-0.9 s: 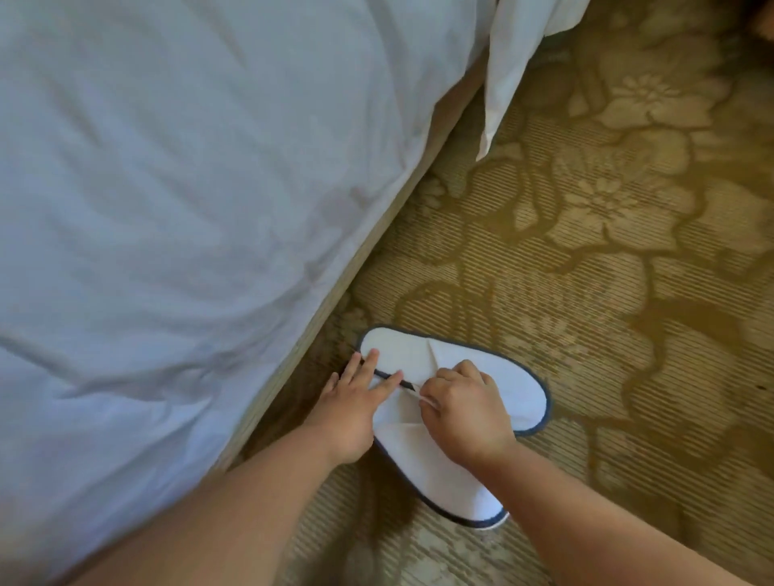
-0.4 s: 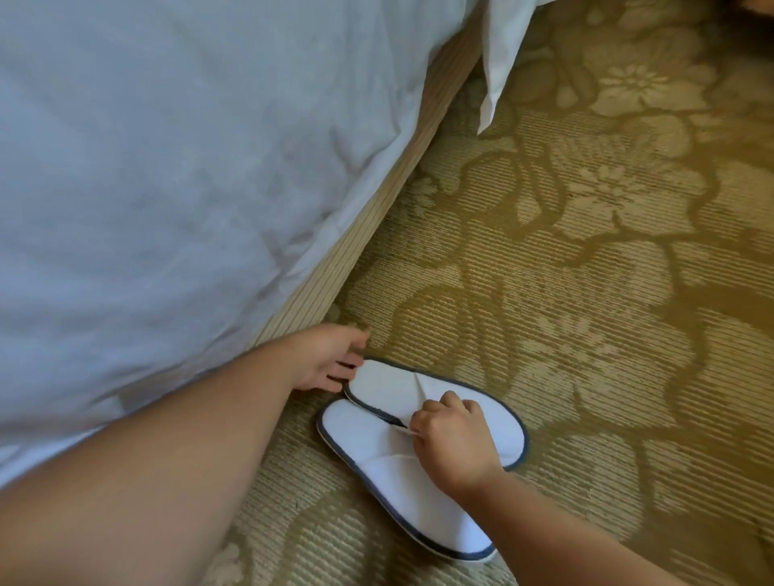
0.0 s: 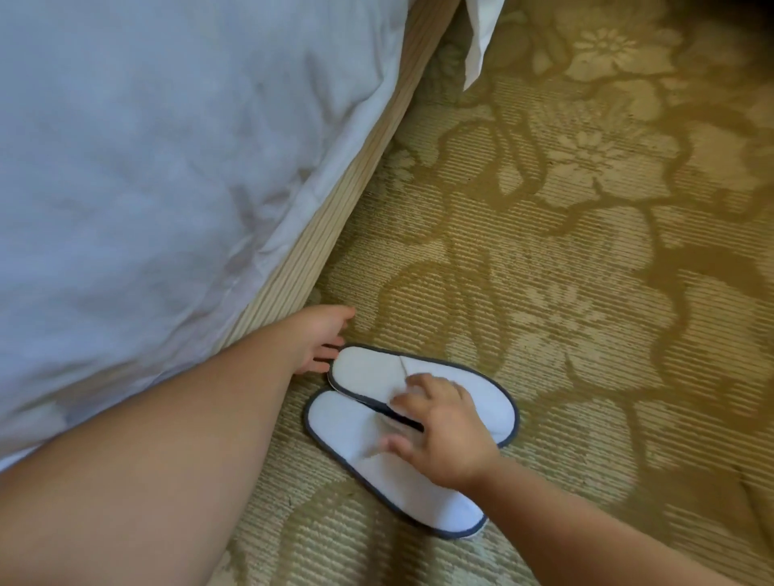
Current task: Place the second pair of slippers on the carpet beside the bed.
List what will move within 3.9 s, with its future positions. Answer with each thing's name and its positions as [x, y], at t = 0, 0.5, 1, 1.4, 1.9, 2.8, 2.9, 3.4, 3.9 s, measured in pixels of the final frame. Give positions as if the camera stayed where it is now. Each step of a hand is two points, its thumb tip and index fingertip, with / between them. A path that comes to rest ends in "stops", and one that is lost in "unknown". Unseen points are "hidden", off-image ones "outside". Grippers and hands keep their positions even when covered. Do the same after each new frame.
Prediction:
white slipper with dark trim: [423, 382] [423, 382] [418, 372] stops
white slipper with dark trim: [389, 466] [389, 466] [389, 466] [389, 466] [389, 466] [391, 456] [391, 452] [399, 442] [400, 436]
left hand: [356, 310]/[348, 328] [362, 313]/[332, 345] [364, 282]/[338, 317] [366, 279]/[334, 311] [363, 284]/[328, 321] [356, 319]/[313, 362] [355, 318]/[312, 358] [349, 310]/[311, 350] [348, 304]/[315, 336]
right hand: [383, 434]/[390, 404] [530, 348]/[538, 394] [506, 340]/[514, 377] [504, 339]/[512, 377] [517, 367]/[522, 400] [513, 419]/[502, 460] [525, 409]/[508, 458] [537, 389]/[518, 440] [528, 386]/[509, 431]

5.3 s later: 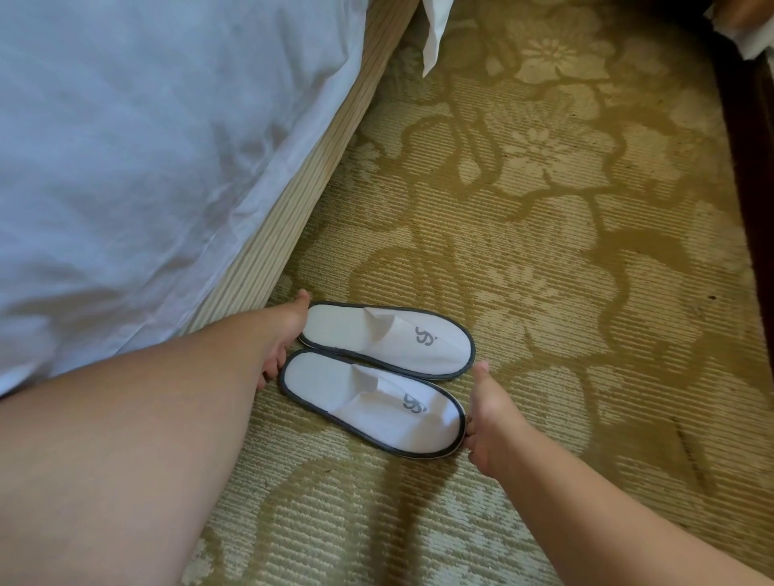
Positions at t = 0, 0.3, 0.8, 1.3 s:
left hand: [313, 290]/[280, 343] [315, 292]/[280, 343] [311, 266]/[291, 302] [321, 251]/[306, 284]
right hand: [482, 358]/[470, 390] [480, 357]/[471, 391] [492, 303]/[494, 350] [483, 298]/[483, 341]

